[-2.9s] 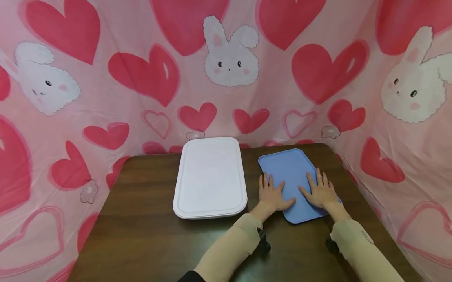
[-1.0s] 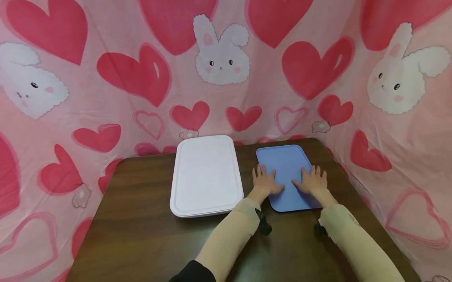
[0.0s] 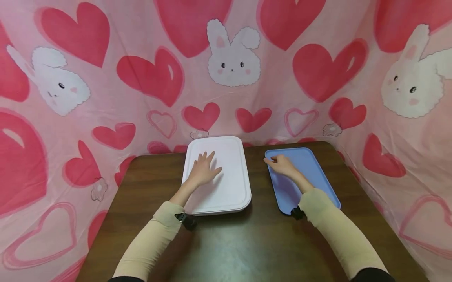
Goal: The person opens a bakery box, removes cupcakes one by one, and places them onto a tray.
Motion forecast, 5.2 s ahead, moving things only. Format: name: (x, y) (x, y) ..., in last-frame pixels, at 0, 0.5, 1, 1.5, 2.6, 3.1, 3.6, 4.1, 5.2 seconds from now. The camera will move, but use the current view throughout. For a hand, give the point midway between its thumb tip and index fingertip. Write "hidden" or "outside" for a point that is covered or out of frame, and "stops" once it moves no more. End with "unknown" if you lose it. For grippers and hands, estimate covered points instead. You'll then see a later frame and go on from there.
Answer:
white box lid: (215, 173) (215, 173) (215, 173) (215, 173) (199, 172) (189, 175) (179, 177) (170, 175) (149, 183)
left hand: (217, 160) (182, 161) (183, 170) (185, 172) (168, 171) (157, 177) (148, 180) (145, 175) (126, 186)
right hand: (268, 159) (255, 160) (248, 164) (243, 166) (230, 160) (219, 164) (209, 166) (195, 166) (170, 181)

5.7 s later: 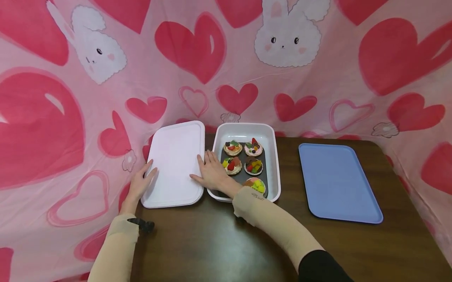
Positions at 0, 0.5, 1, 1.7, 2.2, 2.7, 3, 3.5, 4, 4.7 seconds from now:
white box lid: (174, 163) (179, 170) stops
pink-frosted strawberry cupcake: (254, 148) (254, 148) (254, 148) (254, 148) (254, 148) (253, 146) (253, 146) (253, 147) (254, 146) (256, 138)
left hand: (152, 164) (160, 168) (167, 165) (218, 171) (228, 180) stops
right hand: (193, 166) (200, 179) (197, 166) (242, 142) (248, 143) (250, 144) (249, 149) (250, 151) (251, 150) (252, 140)

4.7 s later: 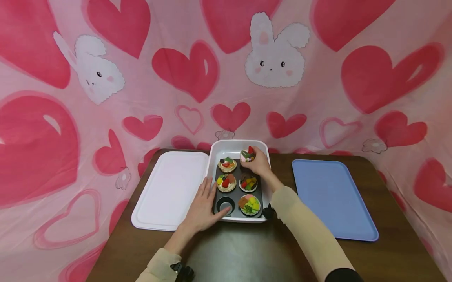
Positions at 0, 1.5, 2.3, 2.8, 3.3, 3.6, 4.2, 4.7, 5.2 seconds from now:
pink-frosted strawberry cupcake: (249, 155) (261, 156) (265, 154) (272, 156) (281, 159) (289, 161) (310, 165) (321, 168) (330, 166)
right hand: (246, 156) (257, 158) (267, 155) (275, 157) (284, 160) (294, 162) (314, 166) (324, 168) (334, 166)

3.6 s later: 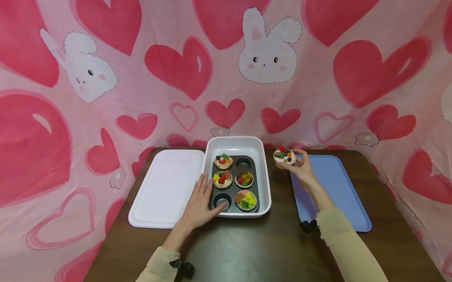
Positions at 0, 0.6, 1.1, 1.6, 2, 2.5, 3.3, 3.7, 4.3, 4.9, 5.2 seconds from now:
pink-frosted strawberry cupcake: (284, 157) (305, 160) (315, 162) (324, 160) (327, 160) (326, 160) (327, 160) (328, 160) (331, 163) stops
right hand: (289, 158) (308, 161) (319, 162) (328, 160) (331, 160) (331, 160) (331, 162) (334, 161) (338, 163) (337, 159) (324, 156)

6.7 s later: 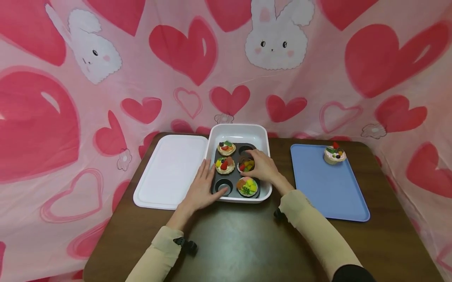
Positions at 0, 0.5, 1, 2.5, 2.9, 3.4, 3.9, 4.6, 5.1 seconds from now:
dark mixed-fruit cupcake: (246, 166) (246, 166) (246, 166) (253, 158) (263, 154) (279, 150) (291, 152) (301, 152) (303, 152)
right hand: (244, 163) (244, 168) (245, 167) (250, 159) (260, 154) (280, 150) (293, 152) (303, 152) (306, 152)

